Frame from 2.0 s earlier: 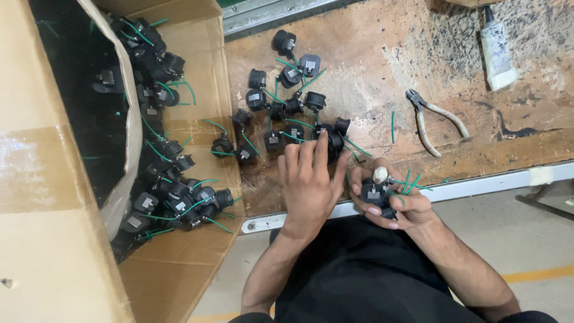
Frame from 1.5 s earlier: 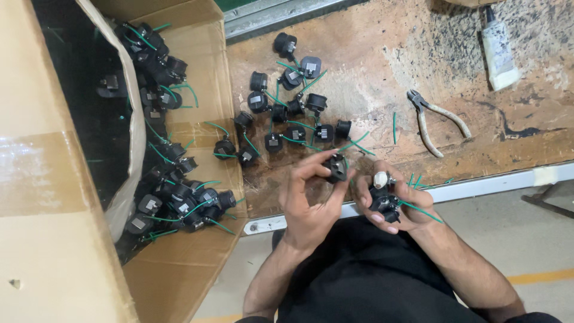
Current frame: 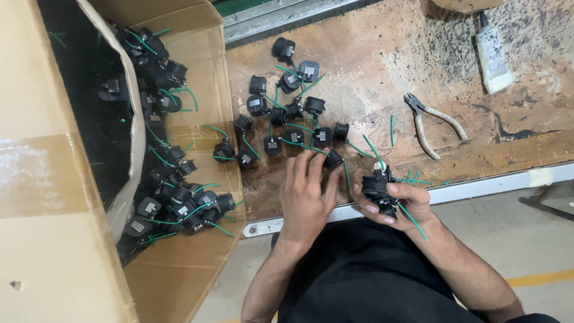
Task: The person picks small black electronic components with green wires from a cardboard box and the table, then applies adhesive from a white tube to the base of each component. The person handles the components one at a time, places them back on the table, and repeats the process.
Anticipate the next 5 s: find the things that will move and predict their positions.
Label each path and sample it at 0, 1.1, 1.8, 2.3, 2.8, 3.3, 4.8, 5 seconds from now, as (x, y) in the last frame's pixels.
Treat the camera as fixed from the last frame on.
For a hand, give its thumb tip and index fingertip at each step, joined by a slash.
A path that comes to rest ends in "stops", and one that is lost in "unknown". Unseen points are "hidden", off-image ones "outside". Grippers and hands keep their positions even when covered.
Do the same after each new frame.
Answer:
bunch of black components with green wires: (380, 192) (383, 187) (374, 181) (369, 189) (369, 187) (375, 181) (374, 184) (372, 187)
black component with green wire: (333, 160) (350, 187) (367, 203) (367, 209) (367, 206) (366, 186) hidden hidden
black component with green wire: (322, 136) (322, 136) (322, 136) (322, 136) (322, 136) (325, 140) (365, 173) (359, 171)
left hand: (339, 170)/(326, 150) (353, 204)/(341, 196) (375, 218)/(357, 188) (354, 192)/(349, 165) (344, 180)/(340, 158) (330, 150)/(315, 128) (367, 188)/(355, 156) (351, 168)/(348, 149)
right hand: (394, 188)/(363, 156) (404, 183)/(367, 172) (387, 192)/(364, 157) (384, 197)/(365, 157) (386, 193)/(357, 158) (404, 180)/(361, 154) (392, 186)/(368, 158) (388, 192)/(364, 163)

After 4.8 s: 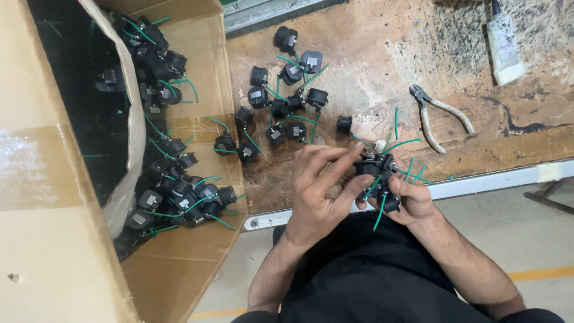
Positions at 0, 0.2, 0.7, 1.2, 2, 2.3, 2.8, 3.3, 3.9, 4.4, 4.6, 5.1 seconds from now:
black component with green wire: (368, 167) (362, 164) (366, 168) (370, 165) (373, 159) (376, 157) (372, 156) hidden hidden hidden hidden hidden
black component with green wire: (344, 126) (344, 126) (344, 124) (337, 134) (334, 160) (338, 169) (344, 180) (356, 170) hidden hidden hidden hidden
black component with green wire: (297, 131) (297, 131) (297, 131) (297, 131) (297, 131) (297, 131) (297, 131) (295, 128) (307, 147) (320, 160) (322, 160) (325, 164)
left hand: (370, 182)/(358, 150) (353, 162)/(351, 142) (339, 165)/(356, 125) (331, 153)/(334, 134) (349, 172)/(330, 143) (353, 179)/(335, 155) (363, 182)/(333, 170) (302, 159)/(306, 129) (311, 157)/(301, 138) (330, 169)/(313, 144) (332, 169)/(315, 145) (341, 173)/(314, 146)
right hand: (395, 180)/(372, 151) (392, 186)/(367, 157) (398, 193)/(360, 170) (411, 186)/(363, 161) (432, 160)/(361, 154) (438, 154)/(367, 148) (437, 154)/(366, 148) (433, 151)/(365, 143) stops

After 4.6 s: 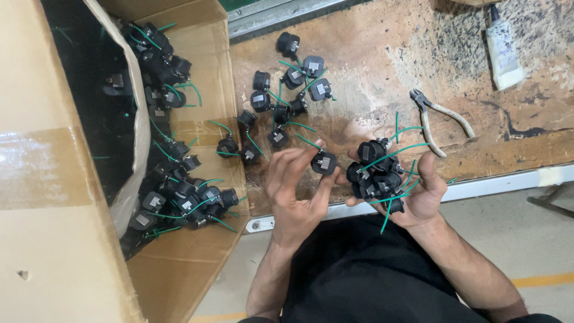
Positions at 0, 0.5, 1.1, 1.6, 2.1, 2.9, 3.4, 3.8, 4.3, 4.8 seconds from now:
black component with green wire: (324, 163) (327, 167) (330, 174) (326, 172) (323, 152) (322, 153) (330, 163) (329, 166) (347, 173) (346, 171)
left hand: (333, 172)/(317, 148) (342, 177)/(316, 149) (351, 182)/(321, 158) (346, 178)/(327, 155) (332, 161)/(320, 130) (327, 164)/(317, 143) (339, 176)/(321, 149) (339, 178)/(323, 157) (345, 186)/(347, 162) (324, 161)/(316, 143)
right hand: (435, 155)/(362, 146) (435, 156)/(365, 147) (435, 155)/(364, 146) (434, 153)/(364, 146) (432, 151)/(360, 142) (439, 151)/(362, 139) (436, 153)/(368, 137) (435, 153)/(363, 138) (436, 147)/(371, 139) (438, 153)/(366, 137)

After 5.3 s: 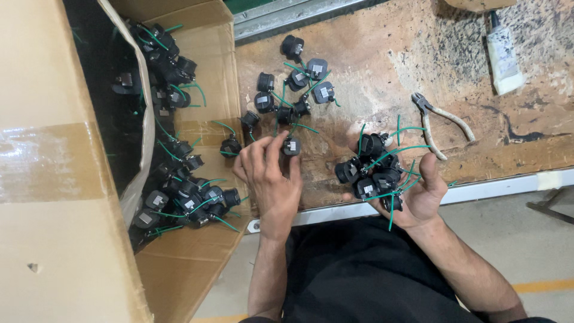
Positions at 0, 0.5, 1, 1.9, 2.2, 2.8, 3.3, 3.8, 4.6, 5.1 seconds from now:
black component with green wire: (291, 146) (324, 171) (333, 179) (351, 182) (352, 182) (358, 174) hidden hidden hidden hidden
black component with green wire: (285, 115) (285, 115) (285, 115) (285, 115) (285, 115) (285, 115) (285, 115) (285, 113) (327, 165) (331, 170)
left hand: (297, 157)/(283, 133) (343, 178)/(317, 151) (356, 188)/(325, 162) (370, 190)/(347, 162) (371, 190)/(348, 161) (366, 188)/(351, 162) (309, 150)/(307, 124) (299, 152)/(291, 117) (332, 176)/(303, 141) (332, 180)/(312, 148)

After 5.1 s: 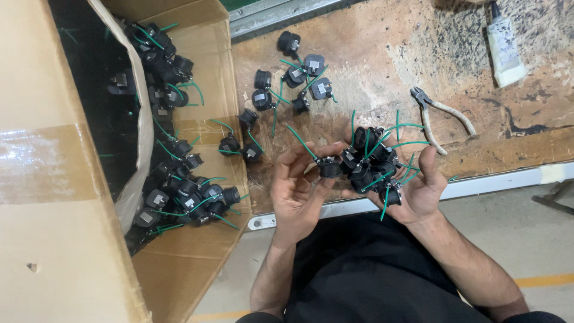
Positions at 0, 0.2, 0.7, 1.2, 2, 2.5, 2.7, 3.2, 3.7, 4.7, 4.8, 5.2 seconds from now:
bunch of black components with green wires: (371, 163) (371, 163) (360, 164) outside hidden hidden hidden hidden hidden hidden hidden hidden
black component with green wire: (329, 167) (331, 166) (327, 174) (330, 175) (348, 171) (358, 168) stops
white adhesive tube: (505, 50) (505, 50) (505, 50) (505, 50) (509, 51) (427, 150) (417, 164) (406, 170) (402, 169) (401, 171) (402, 171) (411, 157)
left hand: (332, 176)/(311, 145) (334, 177)/(317, 147) (341, 187)/(313, 163) (331, 190)/(318, 164) (349, 182)/(339, 162) (359, 181)/(345, 152) (354, 182)/(344, 155) (349, 180)/(346, 156) (346, 178)/(345, 157) (347, 179)/(345, 157) (348, 180)/(346, 158) (354, 182)/(345, 158)
right hand: (437, 147)/(376, 132) (437, 148)/(371, 133) (424, 147)/(370, 138) outside (494, 76)/(534, 49) (459, 162)/(441, 150) (451, 169)/(429, 157) (440, 170)/(418, 170) (437, 170)/(417, 177) (434, 170)/(416, 182) (434, 169)/(416, 181) (443, 160)/(424, 170)

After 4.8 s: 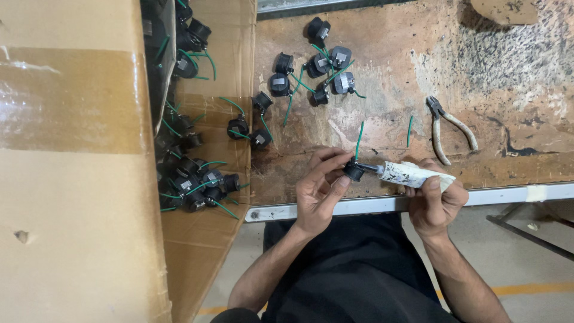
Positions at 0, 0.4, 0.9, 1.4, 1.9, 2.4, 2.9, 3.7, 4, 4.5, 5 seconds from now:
black component with green wire: (354, 170) (355, 169) (374, 182) (428, 147) (428, 147) (423, 145) (420, 170) hidden hidden hidden hidden
black component with green wire: (344, 83) (344, 83) (344, 83) (344, 83) (344, 83) (344, 83) (344, 83) (337, 89) (368, 131) (364, 153) (369, 157)
white adhesive tube: (412, 176) (418, 163) (419, 175) outside (496, 157) (505, 163) (455, 169) (510, 166) (520, 168) (521, 166) (442, 181)
left hand: (348, 180)/(350, 158) (354, 183)/(349, 158) (373, 194)/(381, 173) (366, 194)/(370, 174) (347, 183)/(347, 176) (414, 167)/(436, 139) (404, 180)/(414, 158) (346, 135)/(334, 101) (354, 167)/(357, 142) (356, 171)/(352, 140) (368, 172)/(363, 144)
right hand: (433, 179)/(411, 189) (438, 171)/(417, 179) (447, 169)/(415, 171) outside/(558, 164) (526, 160)/(470, 137) (533, 163)/(479, 144) (489, 160)/(448, 152) (537, 183)/(514, 160) (540, 189)/(515, 166) (542, 191)/(516, 166) (463, 202)/(453, 177)

